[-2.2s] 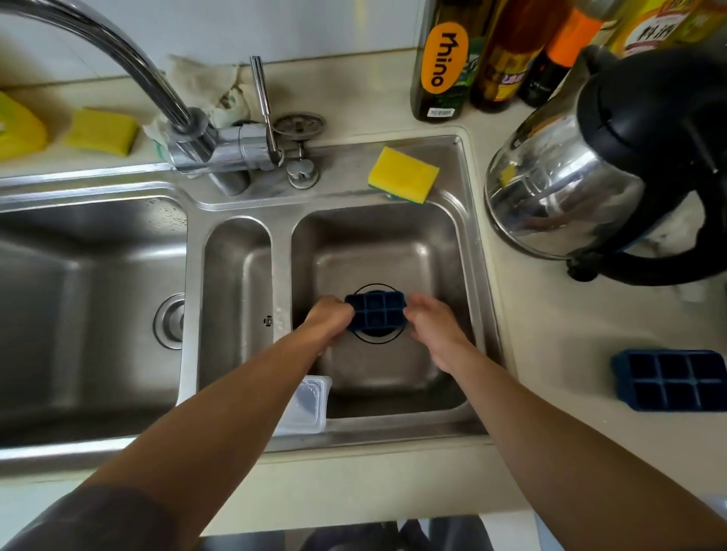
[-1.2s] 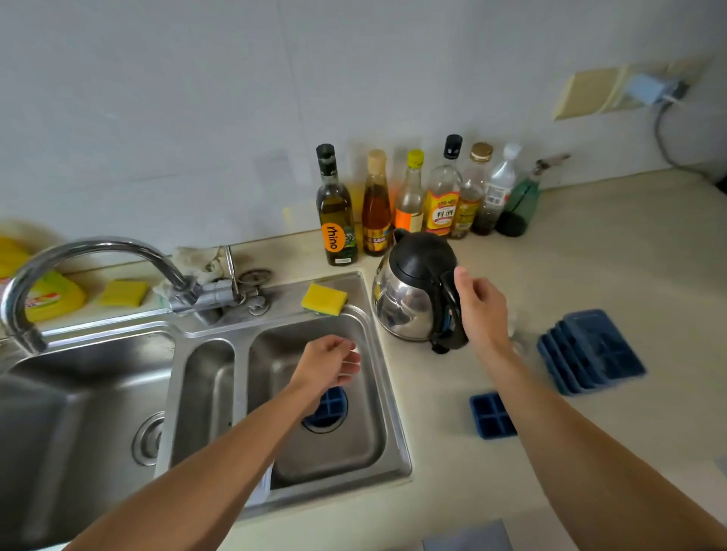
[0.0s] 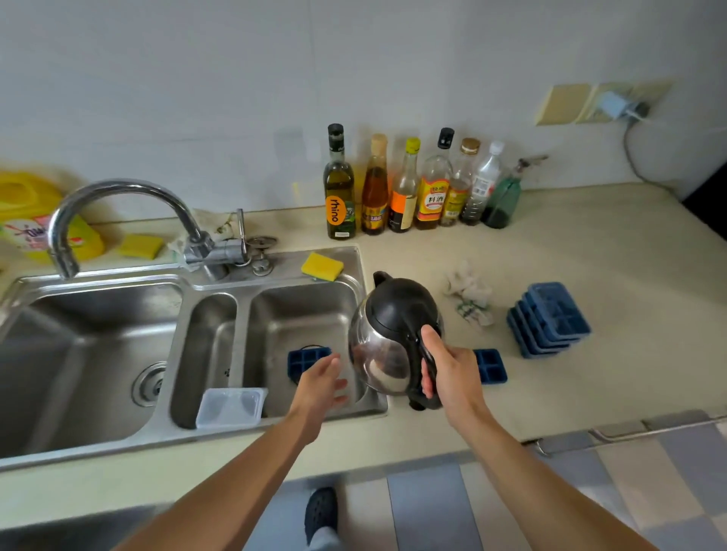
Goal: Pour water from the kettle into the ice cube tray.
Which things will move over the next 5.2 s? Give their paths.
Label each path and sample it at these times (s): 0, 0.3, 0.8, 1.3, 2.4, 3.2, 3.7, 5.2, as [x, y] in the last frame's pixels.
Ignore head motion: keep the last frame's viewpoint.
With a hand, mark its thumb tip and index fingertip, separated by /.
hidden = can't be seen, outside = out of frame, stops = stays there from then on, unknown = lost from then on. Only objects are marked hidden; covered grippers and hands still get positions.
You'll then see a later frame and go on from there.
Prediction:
steel kettle with black lid and handle: [395, 336] [381, 356] [358, 364] [347, 362] [339, 361] [339, 361] [339, 362] [347, 367]
left hand: [336, 362]/[340, 356] [327, 362]/[349, 371] [308, 374]/[331, 379] [300, 374]/[320, 377] [295, 381]/[316, 387] [296, 380]/[316, 381] [296, 382]/[314, 384] [299, 389]/[318, 388]
right hand: [421, 329]/[422, 371] [409, 338]/[417, 385] [374, 343]/[385, 384] [352, 335]/[365, 376] [337, 327]/[350, 365] [336, 326]/[352, 364] [336, 327]/[353, 363] [341, 331]/[363, 370]

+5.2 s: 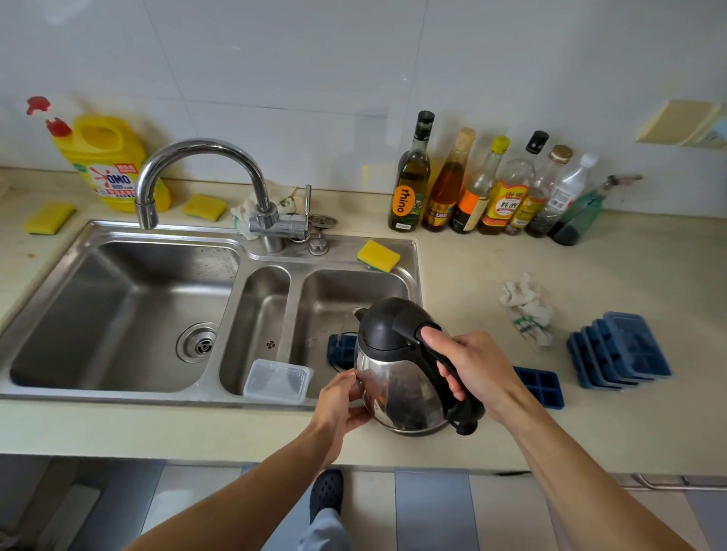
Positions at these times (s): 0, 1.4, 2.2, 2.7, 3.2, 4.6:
steel kettle with black lid and handle: [404, 364] [424, 364] [425, 356] [424, 342] [455, 290] [482, 264]
left hand: [353, 376]/[371, 379] [373, 374]/[388, 379] [372, 364]/[390, 369] [373, 341]/[395, 354] [417, 282]/[426, 271] [262, 358]/[262, 362]
right hand: [424, 329]/[440, 374] [449, 328]/[466, 375] [450, 316]/[468, 362] [459, 308]/[469, 352] [502, 272]/[492, 309] [317, 359]/[325, 361]

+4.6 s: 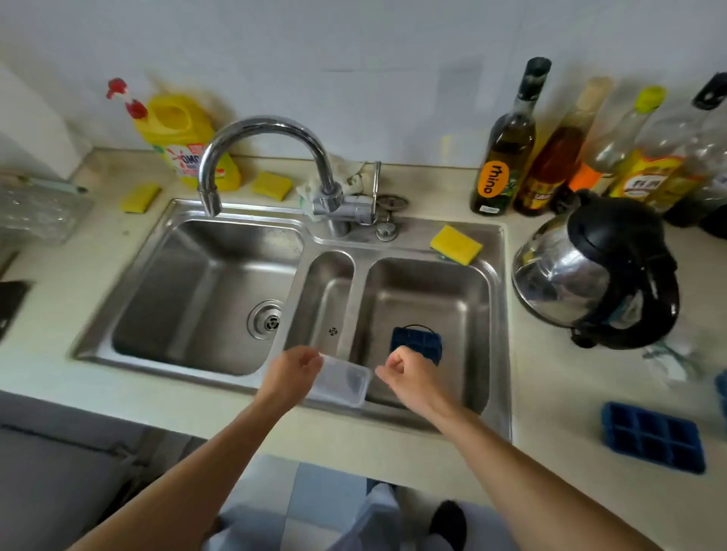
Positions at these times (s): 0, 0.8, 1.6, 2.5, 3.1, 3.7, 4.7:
blue ice cube tray: [417, 344] [417, 344] [417, 344] [414, 346] [414, 345] [432, 319] [468, 287]
clear plastic tray lid: [337, 382] [332, 372] [415, 340] [414, 342] [415, 342] [433, 315] [471, 283]
left hand: [319, 359]/[320, 362] [303, 351]/[307, 352] [392, 338]/[389, 336] [389, 335]/[390, 334] [389, 332]/[391, 334] [415, 273]/[412, 304] [474, 215]/[462, 224]
right hand: [377, 365]/[385, 369] [357, 366]/[368, 360] [438, 335]/[441, 334] [436, 349]/[432, 352] [436, 348]/[433, 352] [457, 321]/[454, 334] [496, 231]/[493, 238]

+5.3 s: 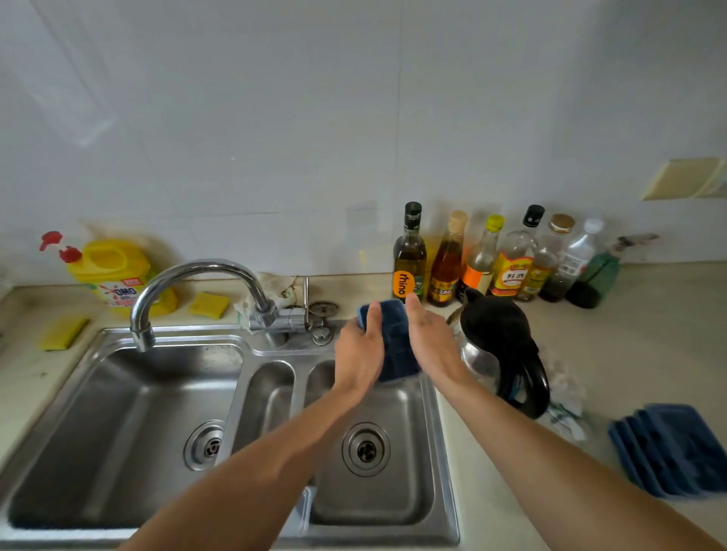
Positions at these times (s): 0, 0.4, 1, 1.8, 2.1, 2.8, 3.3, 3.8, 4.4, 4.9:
blue ice cube tray: [393, 341] [407, 359] [369, 324] [362, 323] [375, 309] [495, 349] [710, 440] stops
blue ice cube tray: [560, 507] [560, 507] [560, 507] [560, 507] [560, 507] [560, 507] [560, 507] [560, 507] [562, 499] [382, 429]
clear plastic tray lid: [393, 339] [406, 357] [369, 322] [362, 320] [375, 307] [495, 347] [710, 437] stops
left hand: [373, 302]/[385, 334] [398, 314]/[401, 328] [358, 282]/[359, 303] [354, 283]/[355, 302] [364, 314]/[361, 322] [477, 341]/[480, 334] [697, 441]/[702, 441] [682, 440]/[673, 434] [532, 481]/[531, 489] [350, 416]/[357, 420]
right hand: [411, 292]/[397, 327] [410, 281]/[406, 328] [369, 341]/[361, 327] [364, 351]/[358, 342] [374, 337]/[371, 326] [511, 327]/[498, 333] outside outside [575, 485]/[589, 479] [400, 422]/[401, 422]

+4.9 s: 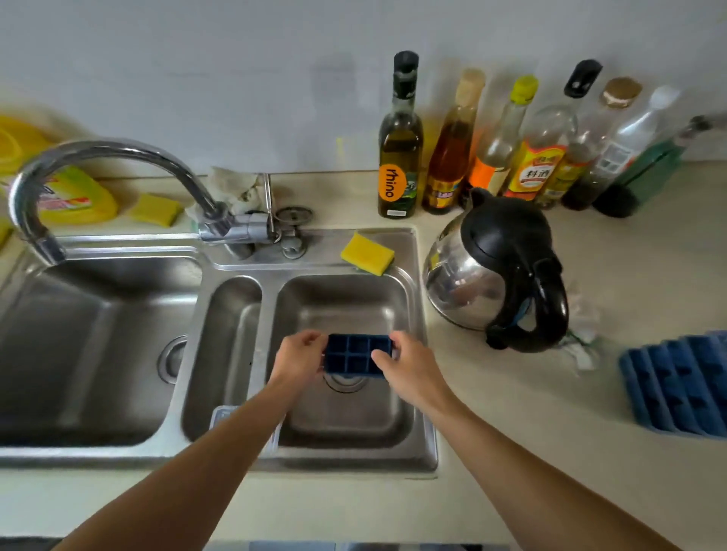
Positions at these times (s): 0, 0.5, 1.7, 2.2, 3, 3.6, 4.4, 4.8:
steel kettle with black lid and handle: [494, 267] [494, 267] [494, 267] [492, 303] [443, 398] [401, 397] [397, 396] [398, 403]
blue ice cube tray: [358, 354] [345, 362] [334, 376] stops
left hand: [322, 340]/[331, 343] [321, 358]/[324, 362] [393, 350]/[408, 360] [397, 351]/[409, 365] [372, 410]/[397, 410] [335, 415]/[359, 417] [335, 415]/[353, 409] [336, 424]/[352, 416]
right hand: [377, 349]/[379, 348] [359, 355]/[356, 351] [560, 272]/[533, 313] [567, 302]/[531, 340] [529, 398]/[512, 454] [428, 372]/[448, 448] [412, 368]/[438, 442] [414, 378]/[440, 450]

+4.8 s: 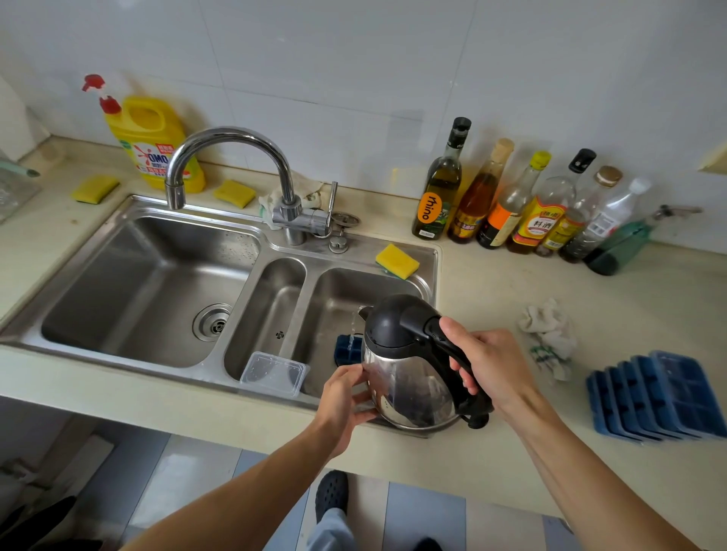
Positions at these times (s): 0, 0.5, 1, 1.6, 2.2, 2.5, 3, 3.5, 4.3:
steel kettle with black lid and handle: [413, 361] [421, 365] [434, 365] [440, 367] [441, 357] [437, 354] [437, 354] [434, 354] [425, 342]
left hand: [361, 370]/[372, 370] [366, 374]/[377, 375] [376, 373]/[391, 375] [381, 372]/[393, 375] [384, 364]/[396, 367] [380, 363]/[391, 366] [382, 362]/[392, 365] [380, 362]/[390, 366] [368, 339]/[381, 345]
right hand: [441, 317]/[451, 368] [448, 323]/[461, 374] [463, 325]/[476, 373] [471, 327]/[483, 376] [471, 315]/[481, 363] [465, 312]/[475, 359] [464, 313]/[473, 360] [461, 313]/[470, 359] [466, 307]/[468, 357]

